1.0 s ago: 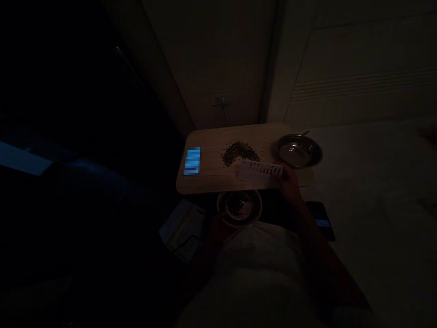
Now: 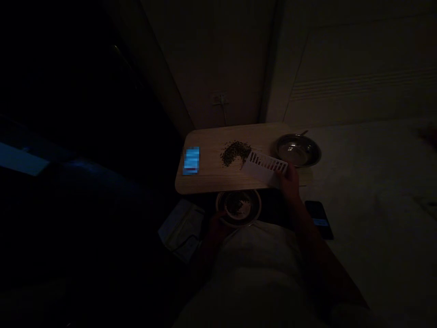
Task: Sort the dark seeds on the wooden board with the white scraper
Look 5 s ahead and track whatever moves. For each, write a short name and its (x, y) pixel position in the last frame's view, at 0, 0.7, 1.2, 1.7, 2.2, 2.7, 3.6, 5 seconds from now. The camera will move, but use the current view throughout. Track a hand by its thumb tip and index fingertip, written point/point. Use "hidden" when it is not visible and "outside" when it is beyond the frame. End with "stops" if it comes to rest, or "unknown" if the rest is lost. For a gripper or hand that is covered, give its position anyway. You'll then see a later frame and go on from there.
white slotted plastic scraper: (264, 169) (266, 166) (261, 166) (251, 173) (275, 162) (278, 157) (263, 153) (259, 158)
right hand: (277, 171)/(279, 164) (277, 170)/(279, 163) (272, 168)/(274, 161) (262, 171)/(263, 165) (286, 166)/(289, 159) (287, 162)/(291, 153) (272, 155)/(272, 147) (269, 158)/(270, 151)

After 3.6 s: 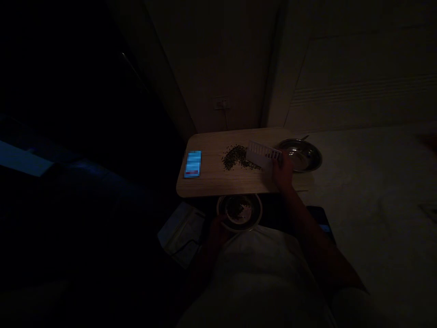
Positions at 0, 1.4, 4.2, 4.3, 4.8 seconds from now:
white slotted plastic scraper: (264, 158) (260, 162) (259, 167) (258, 167) (253, 166)
right hand: (274, 160)/(274, 152) (270, 162)/(271, 156) (271, 167)/(273, 160) (270, 167)/(272, 161) (265, 165)/(266, 162)

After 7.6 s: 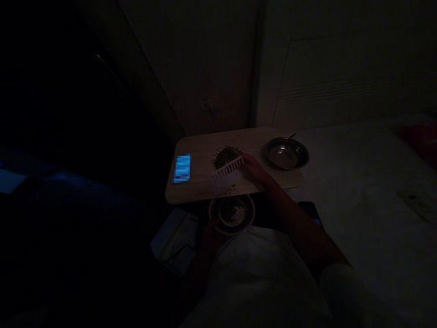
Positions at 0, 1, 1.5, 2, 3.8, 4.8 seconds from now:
white slotted plastic scraper: (227, 175) (225, 179) (225, 182) (223, 187) (252, 179) (250, 183)
right hand: (238, 167)/(236, 164) (233, 167)/(233, 166) (233, 170)/(233, 168) (229, 176)/(228, 174) (265, 179)/(265, 176) (264, 180)/(263, 177)

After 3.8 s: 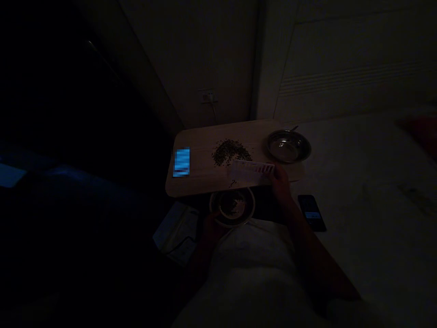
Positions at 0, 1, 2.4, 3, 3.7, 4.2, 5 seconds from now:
white slotted plastic scraper: (251, 172) (249, 175) (249, 177) (259, 169) (258, 173) (257, 179) (262, 174)
right hand: (265, 172)/(265, 169) (264, 173)/(263, 170) (262, 176)/(261, 174) (274, 170)/(274, 167) (272, 171)/(272, 169) (273, 174)/(272, 172) (277, 171)/(277, 169)

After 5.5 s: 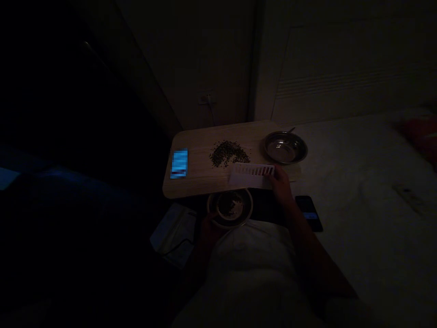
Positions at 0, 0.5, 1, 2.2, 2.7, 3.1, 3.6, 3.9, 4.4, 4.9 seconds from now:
white slotted plastic scraper: (251, 176) (253, 155) (241, 154) (236, 150) (227, 154) (227, 150) (233, 147) (234, 140) (237, 127) (227, 137)
right hand: (266, 173)/(266, 170) (265, 157)/(266, 151) (254, 155)/(252, 151) (248, 147)/(247, 145) (239, 151)/(235, 151) (237, 147)/(232, 146) (245, 143)/(241, 141) (243, 138)/(238, 134) (245, 124)/(243, 122) (234, 134)/(234, 132)

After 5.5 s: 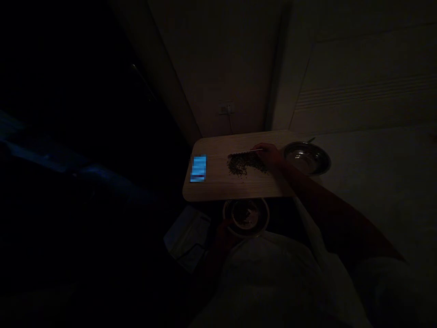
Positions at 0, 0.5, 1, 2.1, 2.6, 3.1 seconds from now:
white slotted plastic scraper: (246, 153) (246, 160) (247, 158) (268, 166) (272, 168) (271, 171)
right hand: (256, 151)/(254, 151) (256, 156)/(254, 156) (258, 153)/(256, 153) (281, 164)/(280, 161) (284, 168)/(282, 164) (283, 170)/(281, 166)

